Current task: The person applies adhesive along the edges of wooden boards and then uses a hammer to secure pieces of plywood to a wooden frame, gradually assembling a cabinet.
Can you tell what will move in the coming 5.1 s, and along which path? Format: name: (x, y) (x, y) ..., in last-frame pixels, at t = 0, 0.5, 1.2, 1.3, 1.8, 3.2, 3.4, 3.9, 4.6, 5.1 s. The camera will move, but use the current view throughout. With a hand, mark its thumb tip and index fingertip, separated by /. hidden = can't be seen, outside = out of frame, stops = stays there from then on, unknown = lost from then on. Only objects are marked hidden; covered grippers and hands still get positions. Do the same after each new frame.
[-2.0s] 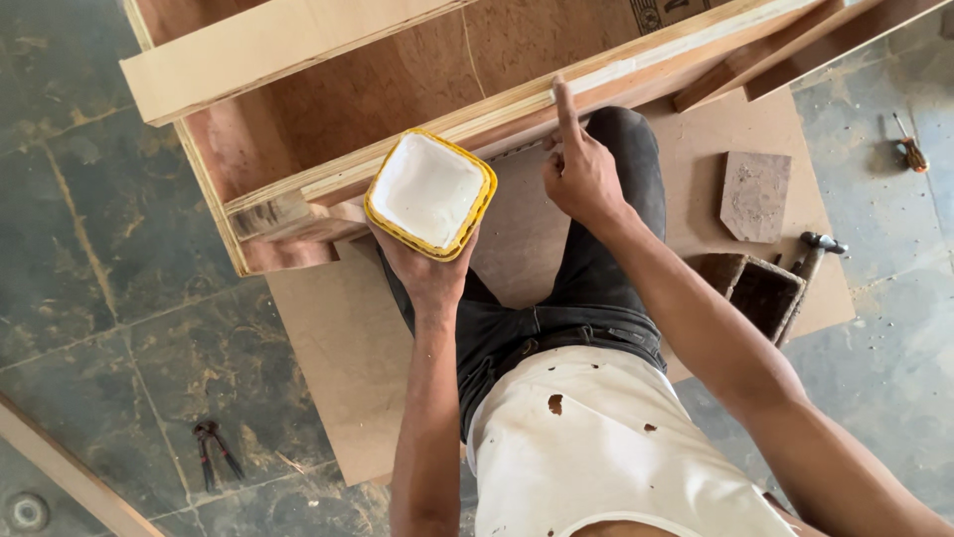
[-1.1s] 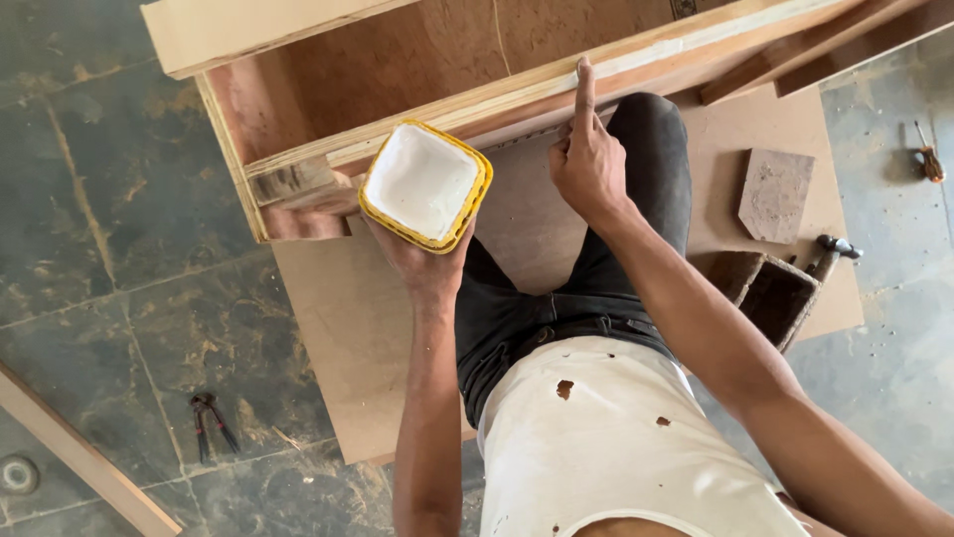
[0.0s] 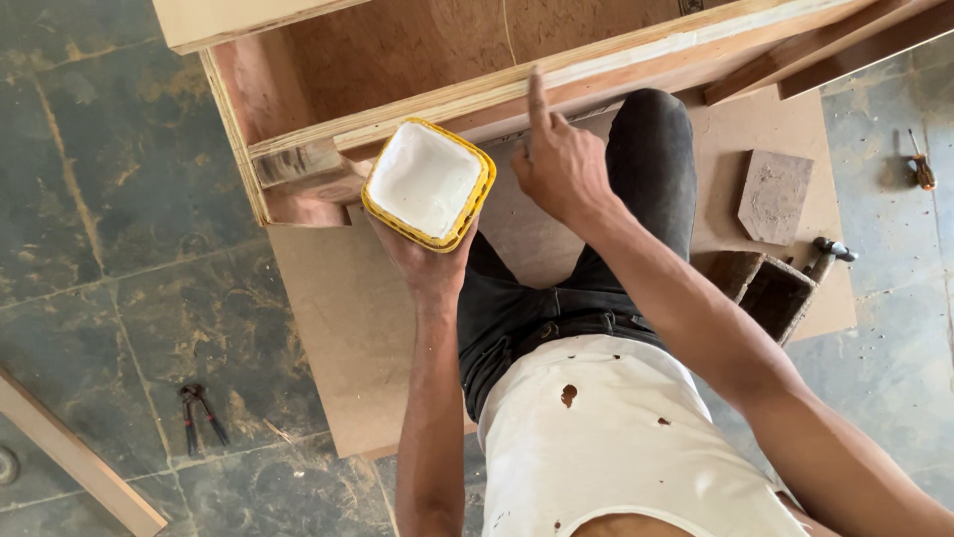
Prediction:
yellow tub of white glue: (429, 185) (425, 186) (430, 182) (429, 183) (441, 178) (436, 189) (419, 191) (376, 169) (354, 205) (349, 211)
left hand: (481, 210)/(387, 179) (480, 208)/(383, 178) (482, 208)/(388, 174) (482, 207)/(387, 174) (491, 207)/(399, 167) (474, 201)/(383, 177) (467, 205)/(366, 184) (430, 180)/(327, 178) (411, 212)/(312, 215) (407, 216)/(306, 218)
right hand: (529, 145)/(553, 65) (542, 140)/(561, 52) (520, 149)/(525, 62) (532, 145)/(551, 59) (648, 129)/(677, 55) (468, 282)/(437, 198) (458, 293)/(435, 206) (495, 226)/(475, 172) (504, 174)/(498, 99) (494, 148)/(489, 84)

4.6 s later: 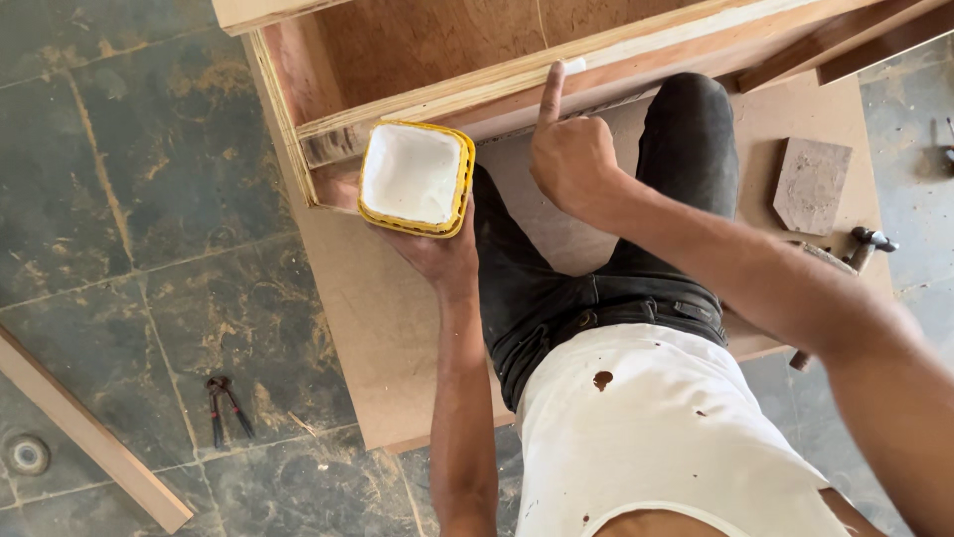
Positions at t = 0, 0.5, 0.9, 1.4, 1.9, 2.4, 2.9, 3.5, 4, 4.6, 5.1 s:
yellow tub of white glue: (416, 179) (412, 185) (415, 184) (417, 186) (408, 188) (399, 191) (400, 195) (392, 195) (395, 196) stops
left hand: (470, 190)/(375, 187) (468, 192)/(369, 190) (475, 198)/(376, 189) (472, 196)/(377, 190) (459, 197)/(366, 197) (458, 200)/(361, 201) (457, 202)/(361, 202) (451, 201)/(354, 206) (451, 198)/(356, 202) (451, 201)/(356, 206) (459, 199)/(360, 202)
right hand: (560, 156)/(561, 78) (560, 125)/(561, 59) (572, 145)/(593, 58) (570, 139)/(598, 50) (563, 135)/(591, 51) (522, 163)/(522, 74) (511, 149)/(525, 54) (487, 151)/(492, 59) (496, 147)/(506, 55) (522, 145)/(508, 63) (532, 136)/(519, 59)

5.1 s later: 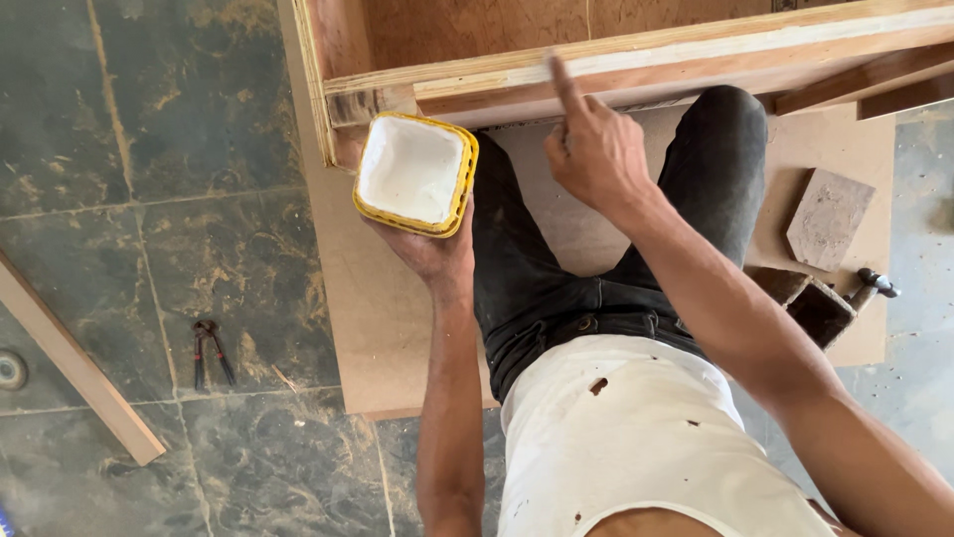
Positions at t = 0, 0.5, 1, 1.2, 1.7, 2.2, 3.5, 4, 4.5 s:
yellow tub of white glue: (414, 175) (411, 175) (391, 178) (414, 169) (408, 163) (360, 169) (354, 196) (352, 195) (353, 203)
left hand: (474, 187)/(372, 175) (470, 189)/(370, 178) (444, 190)/(354, 170) (466, 190)/(368, 159) (457, 171)/(348, 167) (387, 185)/(319, 185) (412, 199)/(314, 207) (410, 199)/(314, 206) (409, 207)/(316, 212)
right hand: (558, 132)/(557, 50) (599, 122)/(642, 33) (519, 151)/(513, 71) (488, 220)/(468, 144) (459, 271)/(418, 167) (488, 191)/(470, 115) (507, 133)/(536, 35) (488, 153)/(499, 58) (467, 154)/(483, 56)

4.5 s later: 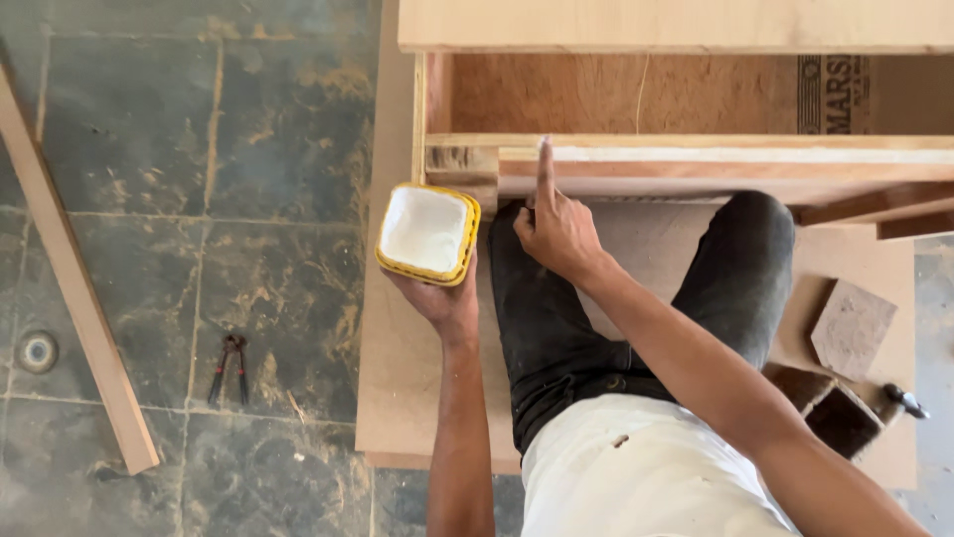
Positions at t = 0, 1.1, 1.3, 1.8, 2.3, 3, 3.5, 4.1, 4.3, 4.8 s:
yellow tub of white glue: (428, 234) (416, 242) (416, 242) (412, 243) (439, 224) (425, 202) (407, 237) stops
left hand: (475, 247)/(394, 236) (463, 247)/(385, 242) (463, 247)/(384, 242) (461, 246)/(383, 243) (478, 234)/(404, 219) (470, 211)/(388, 208) (452, 236)/(376, 243) stops
right hand: (528, 216)/(562, 140) (512, 217)/(525, 142) (507, 222)/(523, 145) (497, 219)/(500, 141) (484, 291)/(462, 217) (518, 266)/(485, 224) (503, 224)/(498, 146) (518, 224)/(512, 152) (514, 212)/(503, 145) (517, 204)/(516, 131)

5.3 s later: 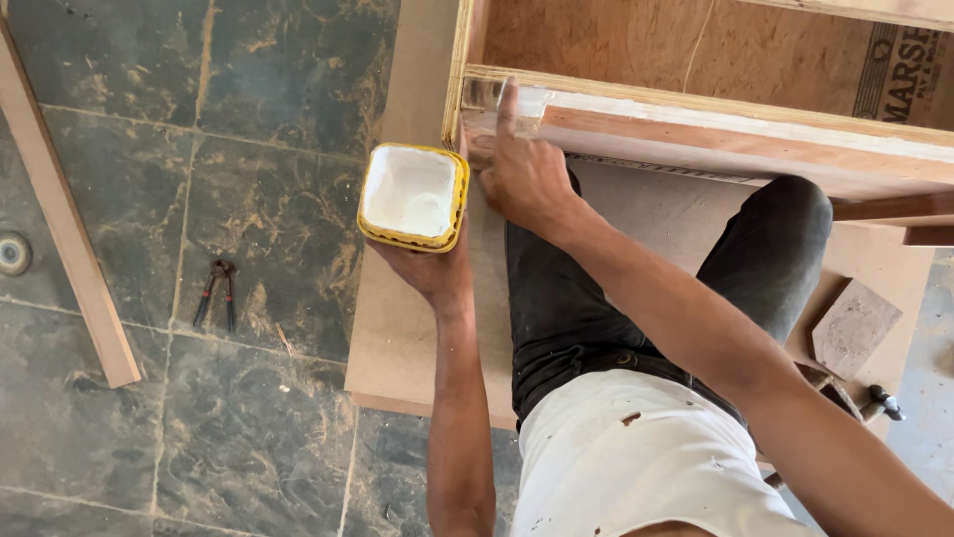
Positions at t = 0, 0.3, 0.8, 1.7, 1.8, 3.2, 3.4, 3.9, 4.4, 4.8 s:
yellow tub of white glue: (413, 197) (402, 201) (403, 202) (399, 199) (400, 197) (405, 185) (389, 203) (384, 211) stops
left hand: (463, 204)/(378, 200) (455, 214)/(367, 208) (453, 213)/(368, 210) (453, 209)/(363, 209) (453, 203)/(367, 204) (457, 191)/(368, 192) (441, 205)/(357, 211) (439, 221)/(354, 221) (441, 221)/(351, 224) (417, 228)/(346, 227)
right hand: (500, 170)/(528, 83) (479, 154)/(500, 70) (484, 151)/(500, 67) (513, 174)/(493, 91) (523, 177)/(516, 92) (502, 228)/(471, 178) (489, 182)/(468, 110) (480, 159)/(466, 82) (465, 149)/(453, 84) (468, 143)/(463, 78)

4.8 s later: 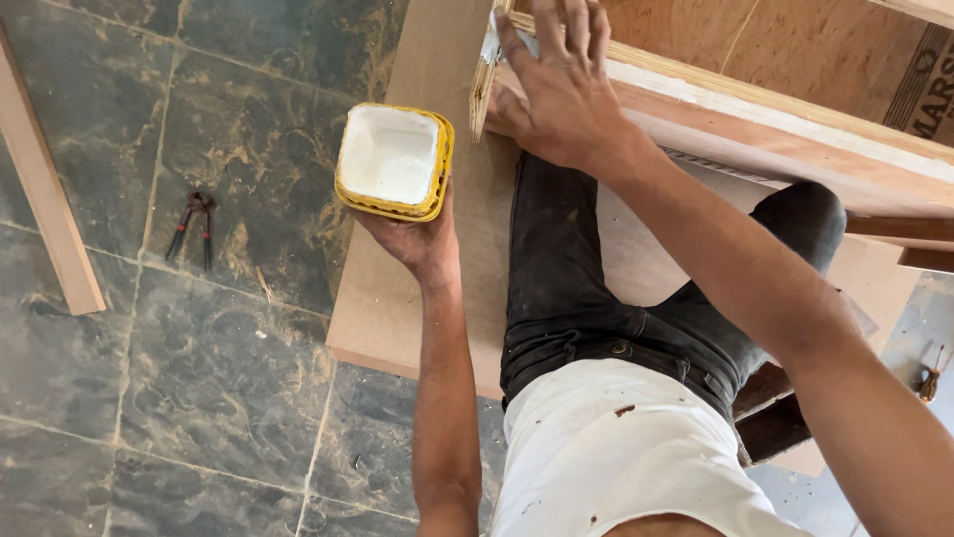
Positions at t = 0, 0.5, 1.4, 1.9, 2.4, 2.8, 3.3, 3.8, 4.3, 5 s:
yellow tub of white glue: (394, 161) (391, 161) (389, 157) (388, 157) (390, 158) (390, 161) (410, 160) (679, 162) (843, 218) (918, 295)
left hand: (427, 185)/(346, 174) (450, 179)/(353, 172) (449, 175)/(352, 166) (448, 173)/(351, 166) (448, 178)/(352, 168) (446, 176)/(347, 171) (472, 179)/(374, 156) (690, 208)/(643, 128) (844, 267)/(831, 165) (893, 336)/(913, 240)
right hand: (494, 95)/(497, 18) (485, 124)/(470, 49) (494, 146)/(480, 66) (487, 150)/(475, 70) (491, 126)/(494, 40) (494, 100)/(504, 21) (518, 95)/(529, 5) (662, 271)/(706, 162) (902, 330)/outside (854, 351)/outside

